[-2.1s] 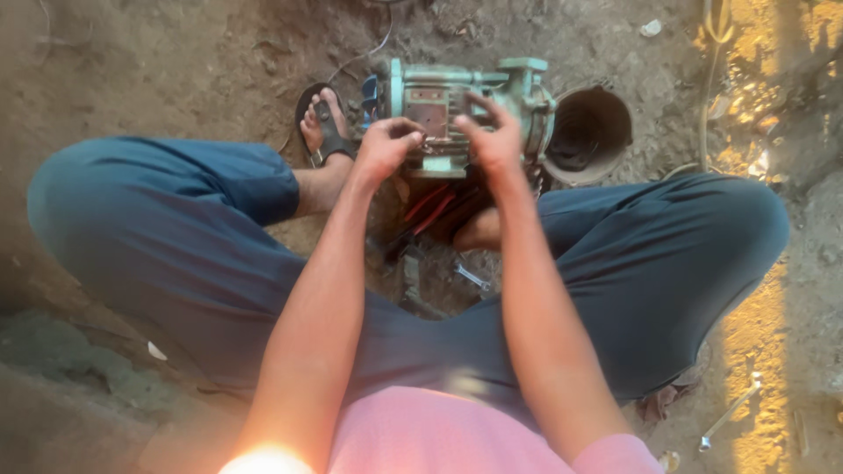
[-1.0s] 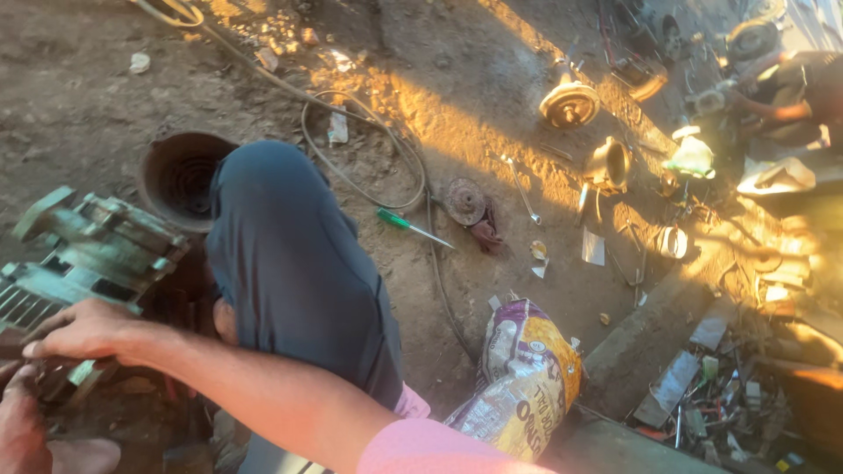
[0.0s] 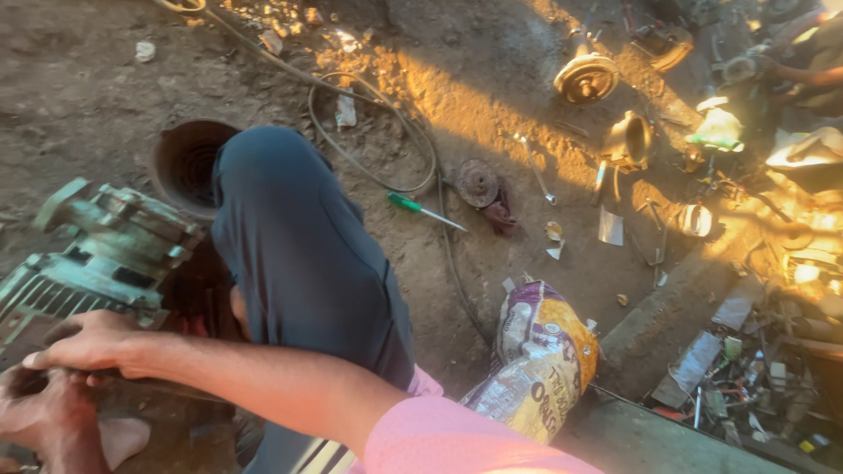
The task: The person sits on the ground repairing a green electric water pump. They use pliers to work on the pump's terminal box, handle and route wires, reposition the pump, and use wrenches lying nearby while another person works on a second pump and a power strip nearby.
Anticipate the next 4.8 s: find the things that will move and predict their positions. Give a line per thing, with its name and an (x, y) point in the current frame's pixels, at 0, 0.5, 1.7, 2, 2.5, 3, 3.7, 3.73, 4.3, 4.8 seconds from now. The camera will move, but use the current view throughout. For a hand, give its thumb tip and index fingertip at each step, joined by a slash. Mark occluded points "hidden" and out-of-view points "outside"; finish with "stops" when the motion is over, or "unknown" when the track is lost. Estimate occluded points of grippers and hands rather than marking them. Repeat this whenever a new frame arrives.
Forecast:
green electric water pump: (90, 267) (90, 267) (90, 267) (90, 267) (87, 276) (70, 279) stops
white pump lead wires: hidden hidden (77, 328) (76, 333) (71, 334) (51, 345) (39, 343) (40, 344) (45, 347) (35, 357)
left hand: (57, 337)/(53, 346) (50, 343)/(52, 347) (67, 327)/(61, 324) (70, 329)/(63, 326) (32, 342)/(19, 335) (73, 348)/(54, 339) (16, 382)/(6, 381) (18, 382)/(4, 381) (38, 357)/(24, 353) (5, 396)/outside
right hand: outside/(23, 350) outside/(33, 351) (61, 290)/(72, 282) (60, 326)/(62, 318) (67, 215)/(73, 209) (117, 276)/(116, 266) (144, 331)/(147, 316) (142, 331)/(145, 316) (136, 345)/(138, 327) (135, 340)/(149, 318)

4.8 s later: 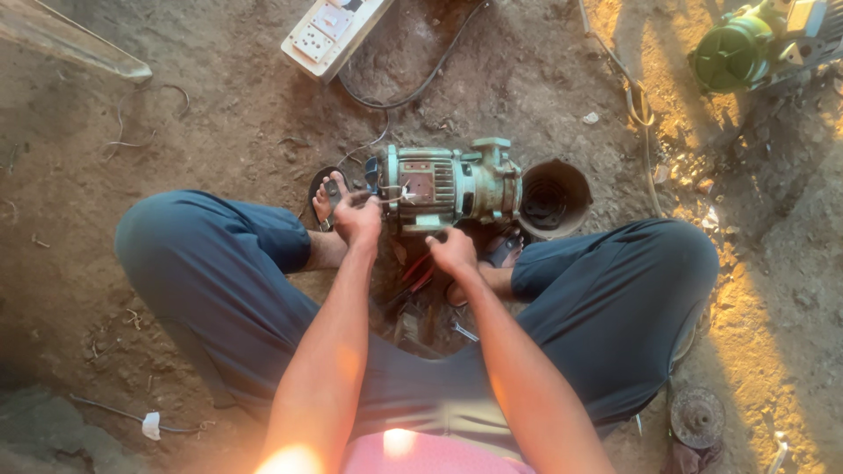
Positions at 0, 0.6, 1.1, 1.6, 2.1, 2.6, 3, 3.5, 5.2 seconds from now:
white pump lead wires: (400, 195) (408, 198) (409, 200) (409, 200) (415, 206) (413, 199) (417, 205) (428, 199) (403, 197)
left hand: (376, 195)/(371, 191) (393, 231)/(396, 223) (414, 222)/(415, 223) (389, 203)/(386, 198) (414, 203)/(413, 189) (395, 194)/(393, 190) (408, 189)/(406, 183) (417, 185)/(417, 179) (412, 134)/(413, 123)
right hand: (428, 236)/(439, 234) (430, 213)/(436, 211) (412, 211)/(406, 219) (420, 221)/(427, 223) (432, 227)/(439, 226) (440, 218)/(443, 215) (424, 213)/(430, 206) (442, 193)/(445, 194) (733, 308)/(715, 280)

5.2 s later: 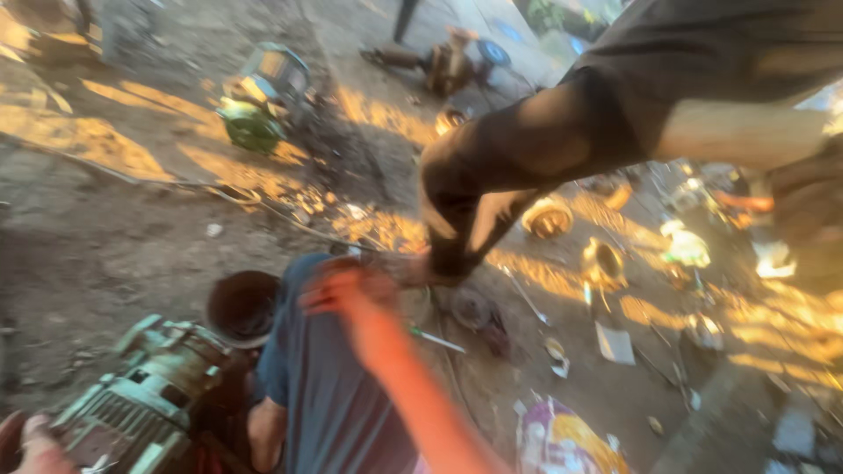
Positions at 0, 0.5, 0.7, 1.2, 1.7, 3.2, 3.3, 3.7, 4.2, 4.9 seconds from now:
white pump lead wires: (99, 463) (99, 463) (99, 463) (99, 463) (99, 463) (99, 463) (99, 463) (99, 449) (118, 443) (123, 430)
beige cylindrical capacitor: hidden (443, 39) (443, 39) (137, 78) (212, 334) (448, 218) (455, 259) hidden hidden hidden
left hand: (28, 419)/(14, 410) outside outside outside (108, 385)/(113, 373) outside outside (78, 461)/(72, 449) (106, 451)/(99, 452) (84, 450)/(80, 446)
right hand: (345, 282)/(328, 276) (427, 202)/(470, 110) (266, 67)/outside (170, 108)/(115, 85) (226, 329)/(186, 370) (427, 241)/(426, 222) (428, 264)/(432, 252) (377, 331)/(380, 328) (322, 162)/(317, 151) (121, 428)/(120, 424)

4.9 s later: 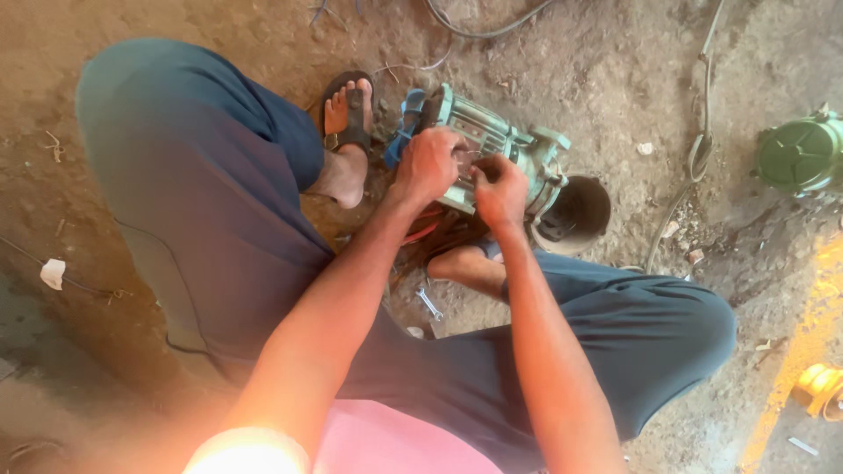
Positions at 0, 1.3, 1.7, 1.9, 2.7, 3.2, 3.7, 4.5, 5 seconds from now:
white pump lead wires: (465, 161) (464, 166) (470, 171) (466, 169) (469, 172) (471, 172) (466, 165) (448, 152) (448, 152)
left hand: (462, 152)/(464, 147) (461, 159)/(463, 157) (458, 164)/(459, 160) (462, 164)/(461, 159) (456, 164)/(461, 160) (463, 163)/(463, 161) (460, 159)/(460, 158) (364, 102)/(337, 91) outside
right hand: (475, 168)/(478, 166) (472, 167)/(473, 158) (472, 175)/(468, 166) (471, 166)/(473, 165) (475, 178)/(472, 168) (483, 179)/(480, 167) (471, 165)/(475, 164) (515, 144)/(508, 148) (493, 132)/(502, 126)

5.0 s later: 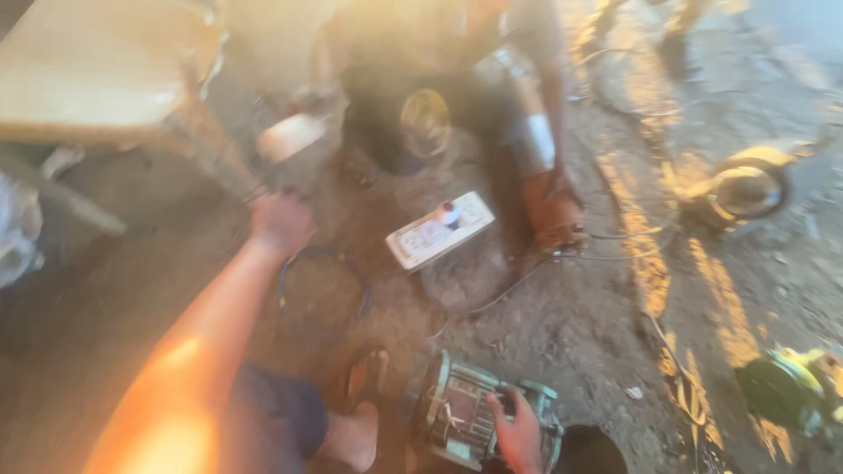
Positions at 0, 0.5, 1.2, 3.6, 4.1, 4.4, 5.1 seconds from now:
white cylindrical capacitor: (291, 136) (291, 136) hidden (406, 198) (310, 293) (301, 331) hidden
left hand: (306, 230)/(300, 216) (443, 195)/(425, 139) (466, 205)/(456, 181) (395, 225)/(398, 205) (301, 281)/(306, 276) (270, 355)/(287, 344) outside
right hand: (491, 399)/(500, 392) (479, 438)/(484, 429) outside outside (513, 428)/(516, 422) (524, 418)/(526, 409) (500, 449)/(504, 434)

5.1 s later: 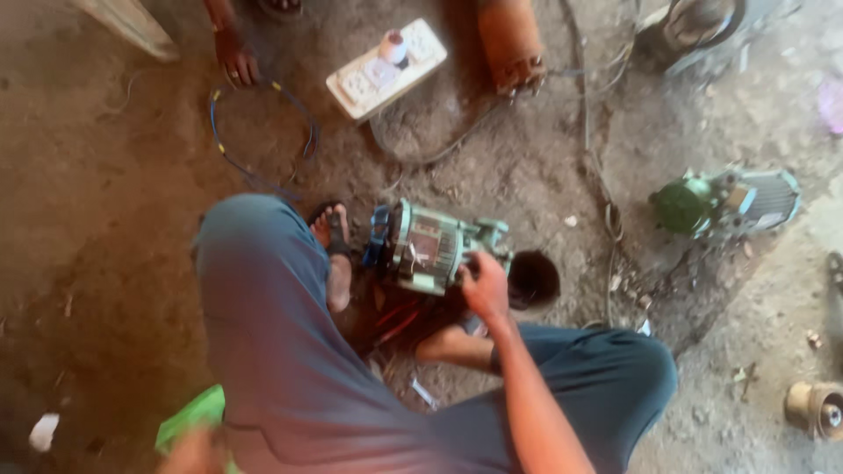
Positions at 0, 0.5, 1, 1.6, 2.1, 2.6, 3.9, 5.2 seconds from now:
white pump lead wires: (416, 254) (416, 254) (425, 265) (433, 263) (433, 265) (414, 260) (415, 253) (400, 256)
left hand: (224, 413)/(224, 394) (392, 193)/(388, 188) (417, 265)/(419, 263) (418, 264)/(426, 263) (421, 266)/(425, 265) (405, 246)/(408, 241) (399, 260)/(404, 240) (387, 262)/(385, 259)
right hand: (461, 267)/(464, 255) (437, 267)/(436, 258) (434, 268)/(431, 264) (446, 267)/(442, 259) (436, 266)/(438, 267) (457, 248)/(452, 253) (427, 248)/(431, 247) (405, 272)/(410, 264)

